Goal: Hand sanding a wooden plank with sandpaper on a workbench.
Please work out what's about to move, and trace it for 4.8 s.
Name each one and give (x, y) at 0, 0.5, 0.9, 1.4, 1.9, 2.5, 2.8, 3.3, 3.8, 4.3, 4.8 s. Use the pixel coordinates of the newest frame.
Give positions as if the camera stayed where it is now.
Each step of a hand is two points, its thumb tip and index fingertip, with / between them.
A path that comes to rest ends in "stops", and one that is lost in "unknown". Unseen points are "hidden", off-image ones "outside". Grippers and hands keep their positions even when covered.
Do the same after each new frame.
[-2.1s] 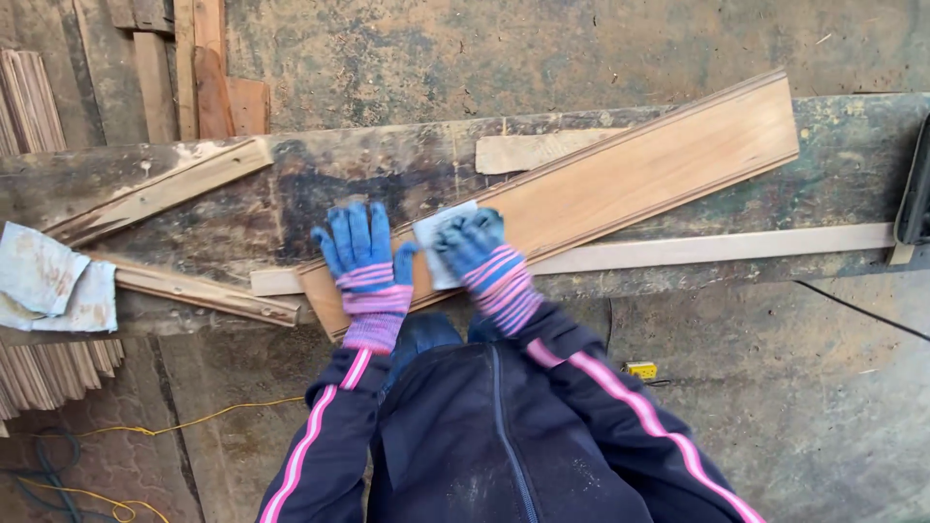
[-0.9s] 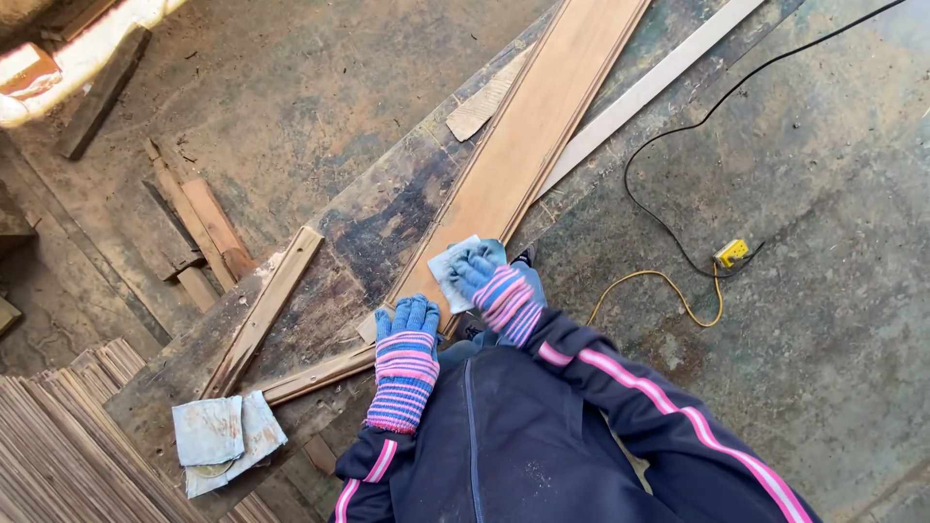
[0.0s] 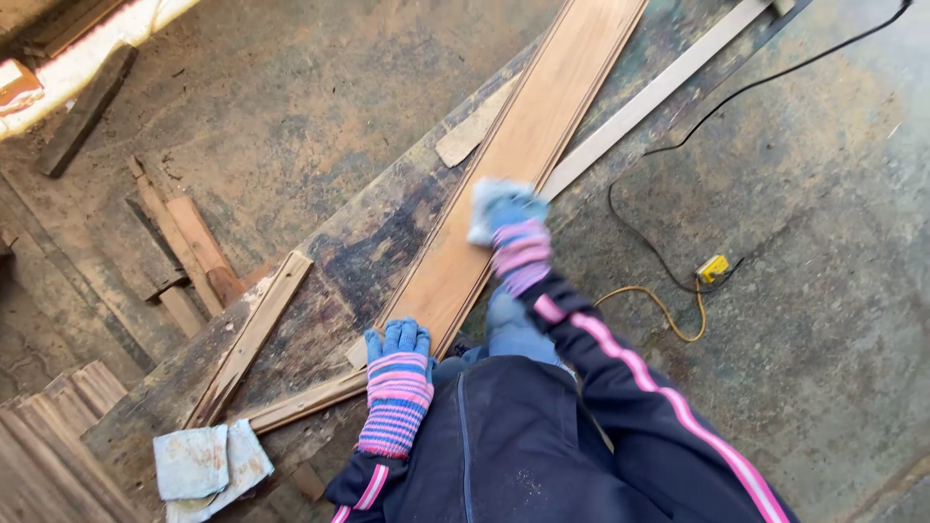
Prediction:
folded pale blue sandpaper: (498, 209) (538, 109) (551, 86) (540, 100) (480, 239) (524, 162) (432, 290) (425, 281) (533, 59) (526, 137) (493, 184)
wide grooved wooden plank: (509, 163) (516, 180) (517, 182) (516, 186) (514, 198) (508, 215) (498, 193) (478, 212) (483, 177) stops
left hand: (432, 362)/(424, 328) (469, 339)/(432, 324) (451, 282)/(394, 315) (454, 284)/(400, 315) (455, 291)/(401, 322) (465, 312)/(404, 331) (459, 357)/(433, 345) (461, 360)/(432, 347) (458, 342)/(428, 334) (459, 341)/(428, 334) (450, 329)/(425, 336)
right hand: (475, 224)/(472, 206) (545, 123)/(526, 111) (576, 101)/(542, 104) (548, 113)/(529, 122) (501, 230)/(478, 238) (542, 171)/(515, 170) (456, 288)/(430, 295) (451, 281)/(425, 283) (541, 92)/(516, 78) (545, 151)/(512, 154) (523, 180)/(491, 181)

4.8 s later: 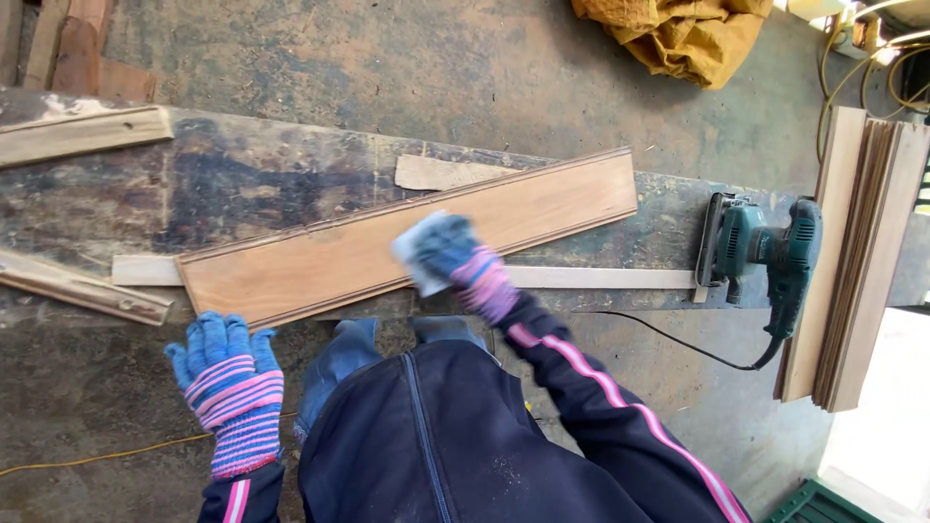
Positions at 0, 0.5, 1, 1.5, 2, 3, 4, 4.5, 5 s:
folded pale blue sandpaper: (423, 251) (604, 193) (592, 183) (482, 249) (459, 237) (485, 234) (347, 263) (351, 264) (224, 281)
left hand: (267, 335)/(236, 321) (268, 330)/(236, 330) (277, 330)/(241, 333) (284, 325)/(239, 331) (291, 332)/(242, 328) (290, 334)/(232, 325) (287, 357)/(224, 332) (285, 361)/(217, 340) (292, 357)/(231, 333)
right hand: (446, 270)/(424, 248) (615, 197)/(616, 187) (600, 182)/(599, 176) (501, 252)/(489, 234) (478, 248)/(464, 223) (512, 240)/(499, 212) (361, 273)/(339, 262) (370, 273)/(340, 265) (267, 290)/(231, 281)

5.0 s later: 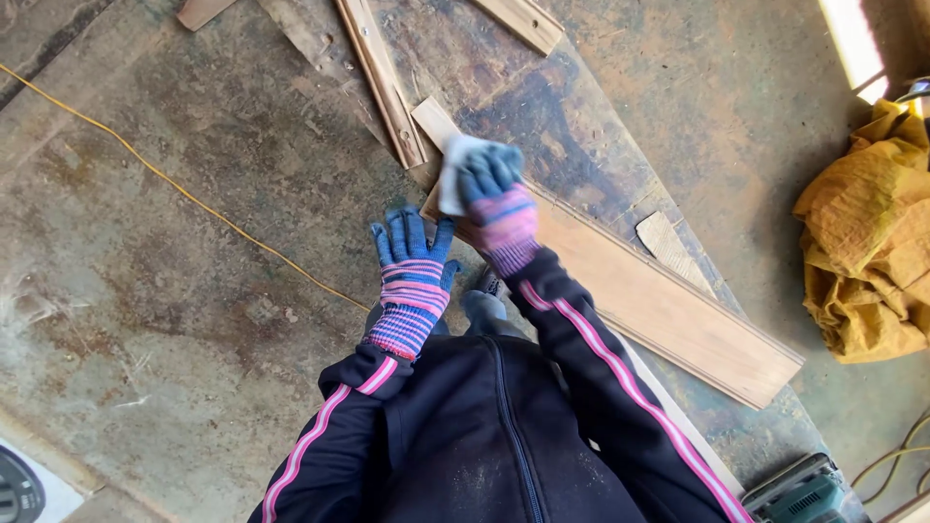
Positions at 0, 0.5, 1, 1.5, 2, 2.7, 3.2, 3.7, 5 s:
folded pale blue sandpaper: (468, 171) (541, 269) (499, 260) (638, 336) (589, 292) (636, 339) (609, 314) (652, 423) (663, 317)
wide grooved wooden plank: (613, 283) (597, 276) (604, 277) (586, 279) (590, 286) (625, 290) (625, 290) (625, 290) (590, 272)
left hand: (457, 267)/(446, 212) (419, 193)/(416, 201) (426, 201)/(402, 209) (436, 205)/(416, 196) (545, 249)/(544, 190) (613, 338)/(615, 278) (611, 318)/(599, 316) (652, 397)/(626, 395) (608, 228)/(599, 183)
right hand: (485, 204)/(474, 176) (544, 286)/(535, 263) (492, 277)/(486, 253) (625, 347)/(631, 323) (591, 303)/(601, 278) (640, 349)/(634, 335) (651, 413)/(705, 385) (671, 430)/(695, 406) (669, 325)/(679, 306)

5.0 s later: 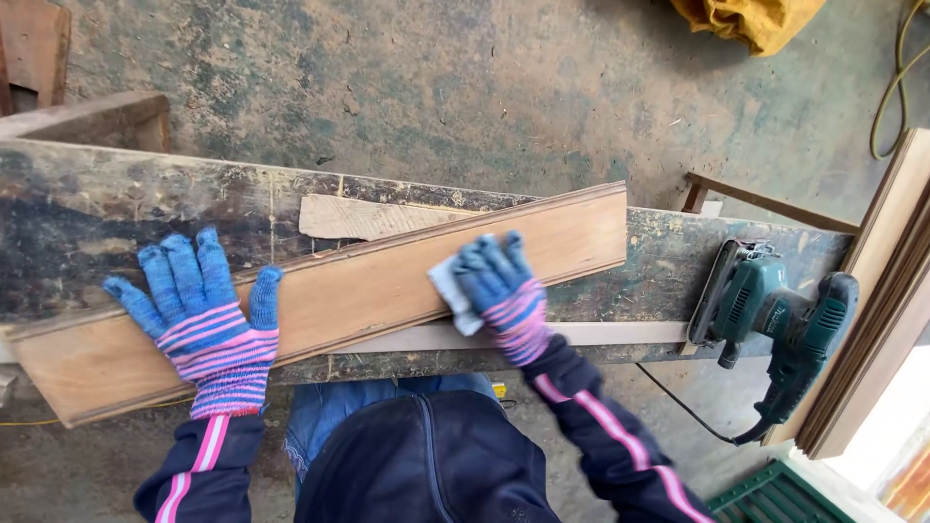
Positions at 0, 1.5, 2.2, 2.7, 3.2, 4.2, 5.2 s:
folded pale blue sandpaper: (461, 289) (492, 247) (526, 240) (570, 217) (539, 226) (591, 208) (574, 240)
wide grooved wooden plank: (341, 298) (338, 289) (344, 285) (338, 285) (336, 284) (332, 283) (329, 278)
right hand: (478, 288)/(472, 262) (499, 249)/(502, 221) (512, 253)/(517, 219) (554, 228)/(562, 204) (525, 241)/(531, 209) (571, 219)/(583, 195) (562, 248)/(572, 226)

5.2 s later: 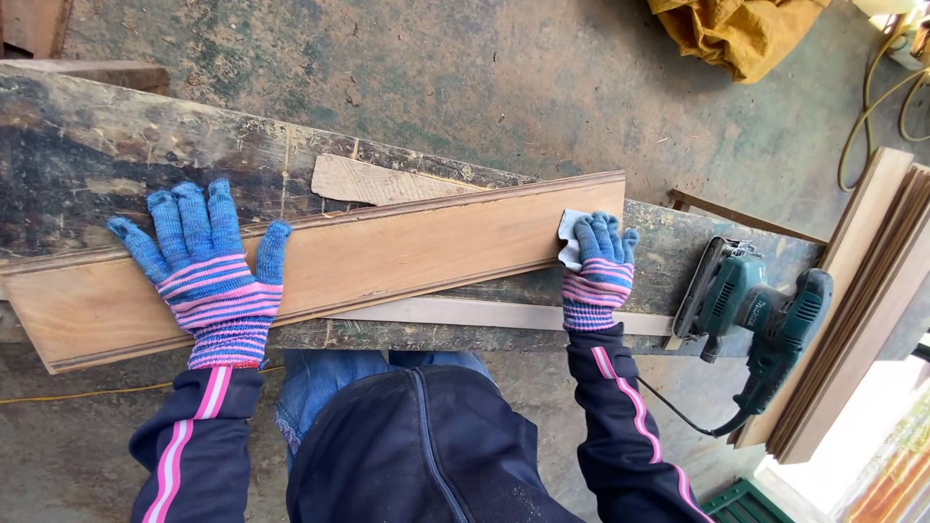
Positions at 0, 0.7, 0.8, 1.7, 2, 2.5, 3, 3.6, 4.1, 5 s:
folded pale blue sandpaper: (575, 238) (480, 285) (472, 292) (399, 274) (540, 228) (269, 310) (214, 294) (253, 291) (273, 280) (316, 306)
wide grooved wooden plank: (334, 263) (334, 263) (333, 264) (329, 265) (319, 268) (340, 295) (301, 311) (240, 330) (229, 328) (328, 273)
left hand: (281, 235)/(217, 198) (282, 234)/(218, 199) (283, 234)/(217, 198) (279, 231)/(205, 187) (266, 231)/(190, 183) (175, 274)/(117, 217) (87, 331)/(21, 268) (83, 322)/(21, 255) (80, 323)/(17, 256) (55, 325)/(80, 351)
right hand: (564, 246)/(575, 224) (501, 280)/(500, 255) (488, 289)/(489, 263) (428, 276)/(420, 242) (537, 235)/(536, 215) (304, 303)/(286, 275) (237, 309)/(229, 270) (285, 300)/(279, 271) (300, 295)/(293, 260) (343, 298)/(320, 274)

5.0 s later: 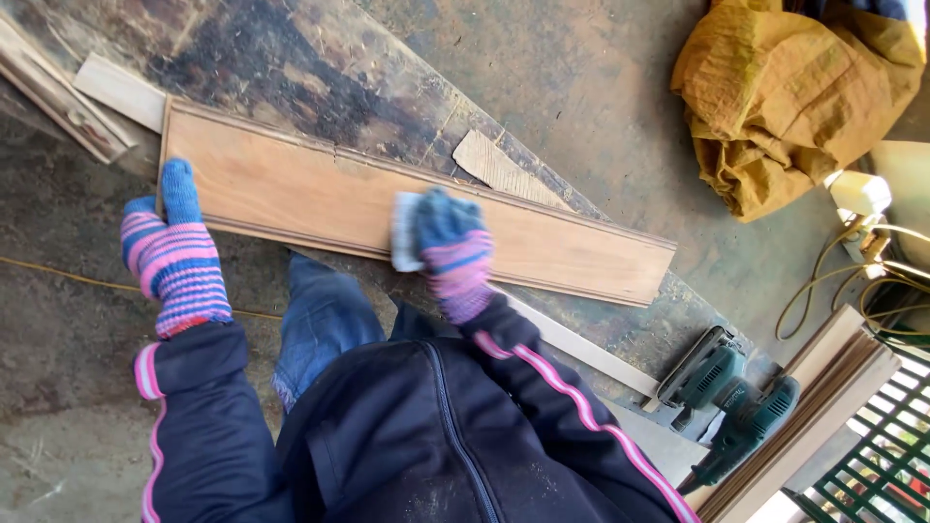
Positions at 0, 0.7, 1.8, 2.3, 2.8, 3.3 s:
folded pale blue sandpaper: (414, 231) (462, 236) (259, 196) (455, 231) (390, 263) (404, 264)
wide grooved wooden plank: (414, 215) (432, 220) (455, 222) (428, 212) (409, 216) (421, 224)
left hand: (181, 170)/(171, 208) (190, 180)/(206, 217) (228, 199)/(256, 212) (243, 203)/(260, 204) (199, 202)/(183, 221) (198, 190)/(187, 196)
right hand: (437, 232)/(432, 204) (469, 240)/(468, 214) (280, 208)/(252, 176) (452, 236)/(439, 213) (409, 263)/(396, 241) (435, 261)/(431, 236)

